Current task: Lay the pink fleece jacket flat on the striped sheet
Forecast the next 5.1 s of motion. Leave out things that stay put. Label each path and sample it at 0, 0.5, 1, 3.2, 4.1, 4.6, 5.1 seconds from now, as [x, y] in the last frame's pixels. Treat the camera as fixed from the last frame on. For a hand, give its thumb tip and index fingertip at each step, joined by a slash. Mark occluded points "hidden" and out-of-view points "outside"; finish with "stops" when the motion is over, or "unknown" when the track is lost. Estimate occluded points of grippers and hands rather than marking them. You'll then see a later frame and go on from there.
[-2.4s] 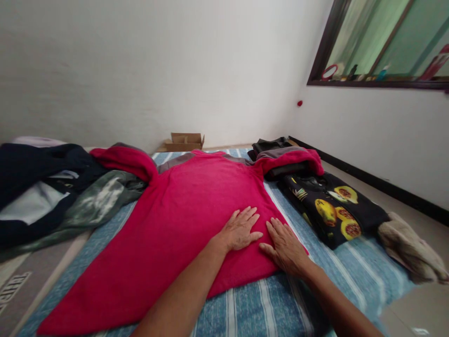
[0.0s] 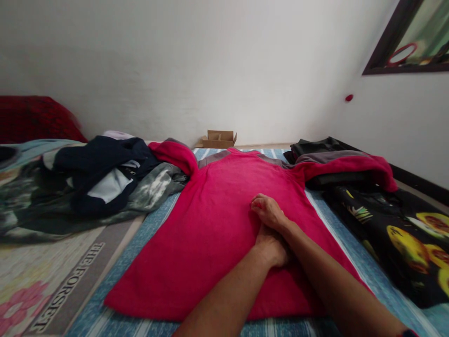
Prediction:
left hand: [298, 245]/[299, 226] [295, 245]/[298, 227] [297, 245]/[296, 225] [305, 251]/[291, 219] [298, 236]/[288, 211] unknown

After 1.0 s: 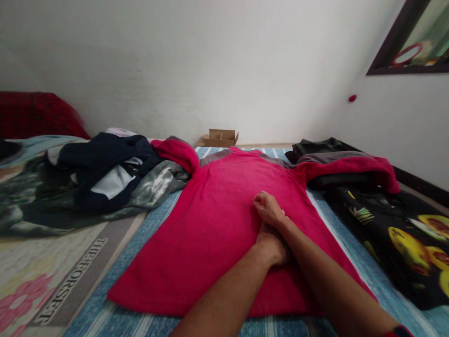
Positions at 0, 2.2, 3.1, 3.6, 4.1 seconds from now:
left hand: [297, 244]/[296, 224] [304, 250]/[292, 218] [298, 235]/[288, 211] unknown
right hand: [257, 202]/[256, 205] [260, 208]/[259, 211] [269, 215]/[267, 221] unknown

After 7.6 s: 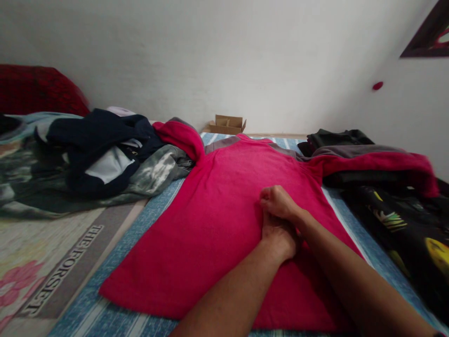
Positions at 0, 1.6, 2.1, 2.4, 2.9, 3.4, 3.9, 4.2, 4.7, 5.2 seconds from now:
left hand: [297, 228]/[291, 212] [308, 228]/[289, 204] [307, 225]/[287, 203] [296, 212]/[276, 196] [293, 212]/[274, 195] unknown
right hand: [266, 202]/[261, 206] [276, 194]/[274, 196] [337, 295]/[350, 304] unknown

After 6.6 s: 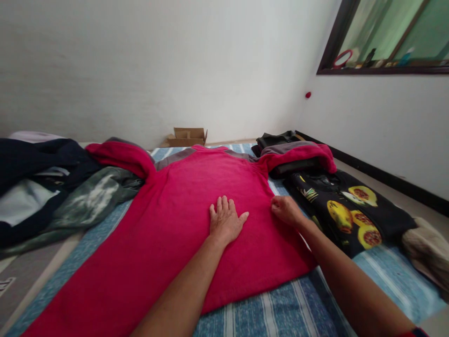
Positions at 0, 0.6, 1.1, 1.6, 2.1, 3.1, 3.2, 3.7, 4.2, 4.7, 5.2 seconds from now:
right hand: [275, 207]/[272, 211] [322, 331]/outside outside [270, 208]/[266, 210] [273, 204]/[269, 208] [287, 299]/[271, 289] [273, 245]/[267, 246] [246, 212]/[255, 196] stops

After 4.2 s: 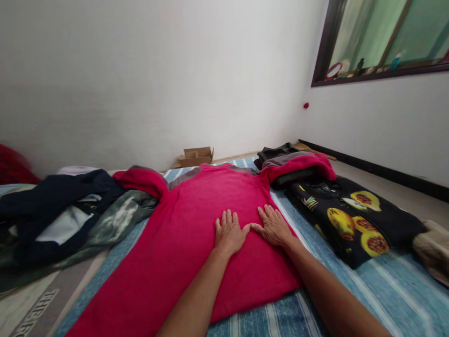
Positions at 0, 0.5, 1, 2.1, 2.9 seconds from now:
left hand: [249, 223]/[234, 213] [247, 216]/[236, 205] [244, 213]/[232, 205] [232, 218]/[218, 209] [224, 237]/[206, 226]

